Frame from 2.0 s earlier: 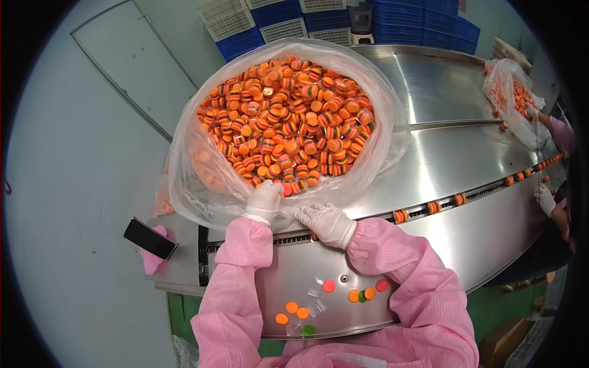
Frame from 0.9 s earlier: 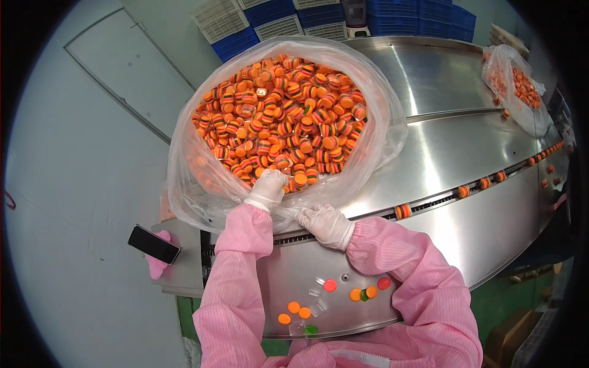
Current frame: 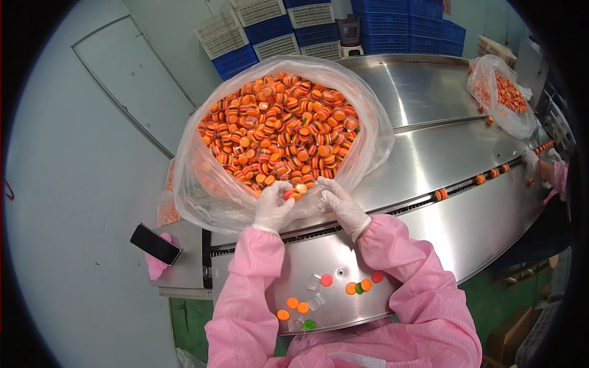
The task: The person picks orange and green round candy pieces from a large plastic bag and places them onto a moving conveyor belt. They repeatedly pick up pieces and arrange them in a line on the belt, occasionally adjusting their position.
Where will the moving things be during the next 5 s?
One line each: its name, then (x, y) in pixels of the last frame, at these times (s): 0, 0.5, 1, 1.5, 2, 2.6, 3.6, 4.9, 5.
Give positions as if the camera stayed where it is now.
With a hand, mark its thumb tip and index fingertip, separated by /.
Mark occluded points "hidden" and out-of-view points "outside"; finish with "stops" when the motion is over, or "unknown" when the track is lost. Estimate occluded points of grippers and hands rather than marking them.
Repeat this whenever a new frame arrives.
striped orange burger candy: (291, 194) (292, 232) (302, 219) (320, 223) (460, 169) stops
striped orange burger candy: hidden hidden hidden (282, 183) (288, 235) (494, 150) stops
striped orange burger candy: hidden hidden hidden hidden hidden (295, 185) (412, 202) stops
striped orange burger candy: hidden hidden hidden hidden hidden hidden hidden (294, 216) (314, 223)
left hand: (293, 201)/(289, 189) (312, 221)/(304, 211) (310, 225)/(308, 216) (278, 195)/(282, 184) (287, 248)/(292, 239) (301, 194)/(293, 187) (279, 199)/(281, 193) (272, 202)/(269, 189) (272, 196)/(269, 183)
right hand: (323, 195)/(318, 181) (312, 218)/(308, 196) (312, 220)/(304, 209) (325, 222)/(320, 218) (318, 198)/(319, 189) (303, 242)/(299, 236) (297, 244)/(296, 239) (308, 215)/(305, 212) (321, 228)/(319, 225)

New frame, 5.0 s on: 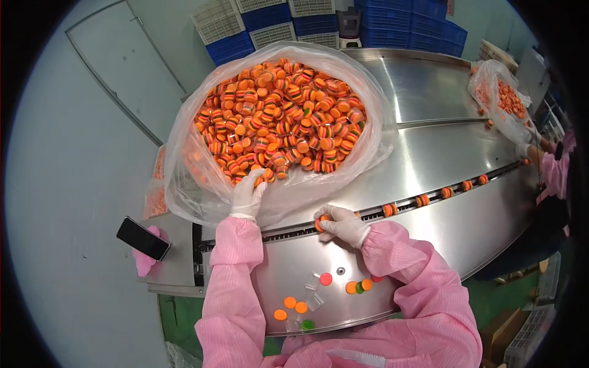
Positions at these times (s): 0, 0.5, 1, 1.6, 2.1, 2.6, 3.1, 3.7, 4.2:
striped orange burger candy: (323, 223) (487, 169) stops
striped orange burger candy: (261, 179) (306, 229) hidden hidden (471, 179) stops
striped orange burger candy: hidden (323, 144) (374, 158) (453, 185) stops
striped orange burger candy: hidden hidden hidden (299, 231) (322, 227) (344, 222) hidden hidden hidden
striped orange burger candy: hidden hidden hidden hidden (284, 233) (302, 231) stops
striped orange burger candy: hidden hidden hidden hidden hidden (281, 236) (298, 232) stops
striped orange burger candy: hidden hidden hidden hidden hidden hidden (317, 165) (311, 227) (342, 222)
striped orange burger candy: hidden hidden hidden hidden hidden hidden hidden (268, 178) (304, 227)
left hand: (266, 187)/(263, 174) (300, 225)/(298, 222) (284, 167)/(283, 154) (296, 230)/(294, 225) (274, 179)/(271, 170) (280, 236)/(279, 229) (288, 173)/(274, 169) (277, 181)/(272, 170) (297, 236)/(298, 228)
right hand: (319, 223)/(316, 219) (323, 151)/(328, 142) (315, 220)/(318, 214) (323, 143)/(322, 138) (295, 238)/(294, 234) (326, 161)/(321, 156) (324, 168)/(321, 162) (312, 232)/(313, 222) (322, 166)/(321, 163)

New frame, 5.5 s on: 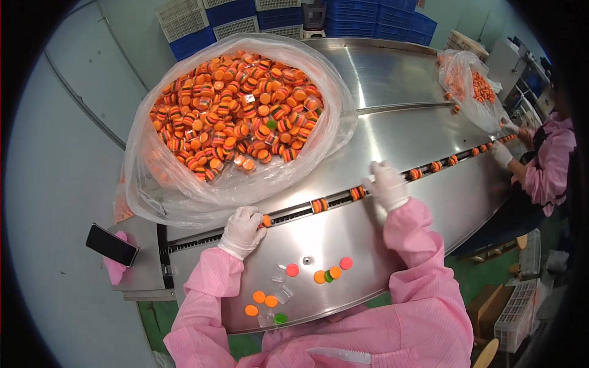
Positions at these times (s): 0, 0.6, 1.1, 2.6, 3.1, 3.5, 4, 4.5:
striped orange burger candy: (266, 221) (288, 209) (288, 209) hidden hidden hidden hidden hidden
striped orange burger candy: hidden hidden (293, 146) (305, 150) (312, 208) (380, 183) (469, 147) (469, 147)
striped orange burger candy: hidden hidden hidden hidden hidden (246, 153) (255, 206) (422, 157)
left hand: (262, 231)/(259, 222) (240, 273)/(243, 261) (244, 311)/(245, 304) (186, 329)/(188, 326) (234, 221)/(238, 214) (257, 176)/(249, 168) (255, 233)/(260, 227) (236, 176)/(227, 167)
right hand: (366, 181)/(373, 171) (423, 172)/(422, 169) (308, 151)/(297, 143) (298, 152)/(290, 148) (313, 191)/(319, 187) (259, 170)/(258, 162) (296, 219)/(294, 212) (253, 170)/(249, 165)

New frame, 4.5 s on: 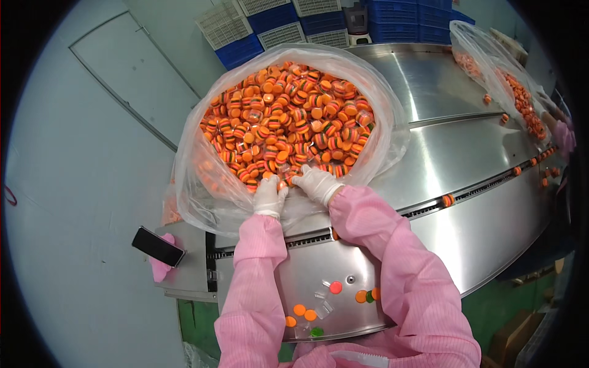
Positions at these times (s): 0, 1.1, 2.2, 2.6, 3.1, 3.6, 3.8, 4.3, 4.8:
striped orange burger candy: (281, 185) (484, 176) stops
striped orange burger candy: hidden (287, 181) (462, 183) stops
striped orange burger candy: hidden hidden (289, 197) (273, 194) (285, 207) (292, 209) (296, 213) (327, 222) (342, 228)
left hand: (285, 190)/(276, 180) (284, 194)/(280, 183) (296, 203)/(293, 190) (280, 193)/(276, 182) (292, 207)/(287, 193) (298, 213)/(293, 202) (300, 216)/(298, 205) (274, 191)/(273, 180) (276, 166)/(266, 161)
right hand: (303, 184)/(298, 179) (301, 184)/(299, 174) (298, 186)/(293, 182) (296, 172)/(295, 164) (298, 208)/(295, 193) (301, 210)/(297, 196) (301, 213)/(293, 202) (328, 227)/(321, 218) (346, 232)/(354, 220)

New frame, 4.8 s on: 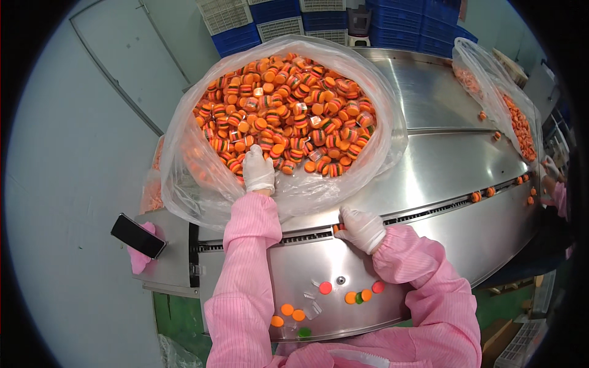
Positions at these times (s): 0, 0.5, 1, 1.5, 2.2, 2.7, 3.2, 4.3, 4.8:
striped orange burger candy: (338, 229) (373, 224) (419, 215) (474, 201) (474, 201) (474, 201) (474, 201) (474, 201) hidden
striped orange burger candy: hidden (268, 261) (267, 271) (266, 280) stops
striped orange burger candy: hidden (271, 154) (312, 203) (323, 270) (328, 237) (332, 231) hidden (498, 187) (498, 187)
clear plastic candy tray: (311, 290) (311, 290) (311, 290) (311, 272) hidden hidden hidden hidden hidden
striped orange burger candy: hidden hidden hidden hidden hidden hidden (302, 206) hidden (485, 192)
striped orange burger candy: hidden hidden hidden hidden hidden hidden hidden (317, 232) (452, 201)
striped orange burger candy: hidden hidden hidden hidden hidden hidden (319, 162) (324, 163) (364, 224)
left hand: (268, 159)/(258, 152) (271, 265)/(270, 256) (297, 289)/(298, 277) (320, 283)/(319, 262) (308, 248)/(314, 218) (297, 168)/(288, 161) (304, 211)/(300, 203) (295, 244)/(300, 239) (313, 162)/(314, 159)
right hand: (336, 232)/(345, 221) (273, 164)/(278, 160) (314, 197)/(312, 187) (325, 268)/(317, 252) (323, 238)/(321, 230) (337, 241)/(335, 231) (319, 170)/(316, 166) (323, 170)/(316, 162) (361, 221)/(357, 213)

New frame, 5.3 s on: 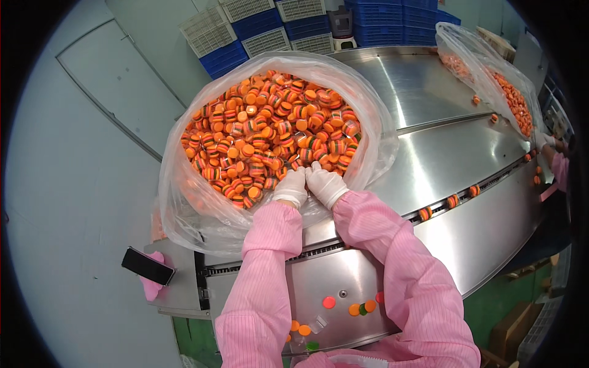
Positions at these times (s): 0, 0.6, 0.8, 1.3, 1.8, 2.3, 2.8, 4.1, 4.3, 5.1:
striped orange burger candy: hidden (312, 197) (322, 180) (305, 202) (324, 213) (343, 225) (361, 237) hidden hidden hidden
striped orange burger candy: hidden hidden hidden hidden hidden hidden hidden (315, 205) (326, 212) (369, 235)
left hand: (301, 186)/(301, 178) (306, 204)/(304, 195) (288, 191)/(286, 173) (291, 201)/(294, 189) (303, 231)/(323, 215) (296, 183)/(291, 175) (298, 260)/(302, 255) (313, 210)/(309, 205) (319, 256)/(320, 250) (292, 198)/(293, 187)
right hand: (311, 177)/(313, 174) (315, 193)/(313, 190) (325, 177)/(325, 173) (306, 207)/(305, 195) (307, 242)/(299, 230) (338, 248)/(344, 246) (374, 211)/(380, 198) (334, 152)/(329, 142) (335, 164)/(332, 152) (369, 194)/(363, 184)

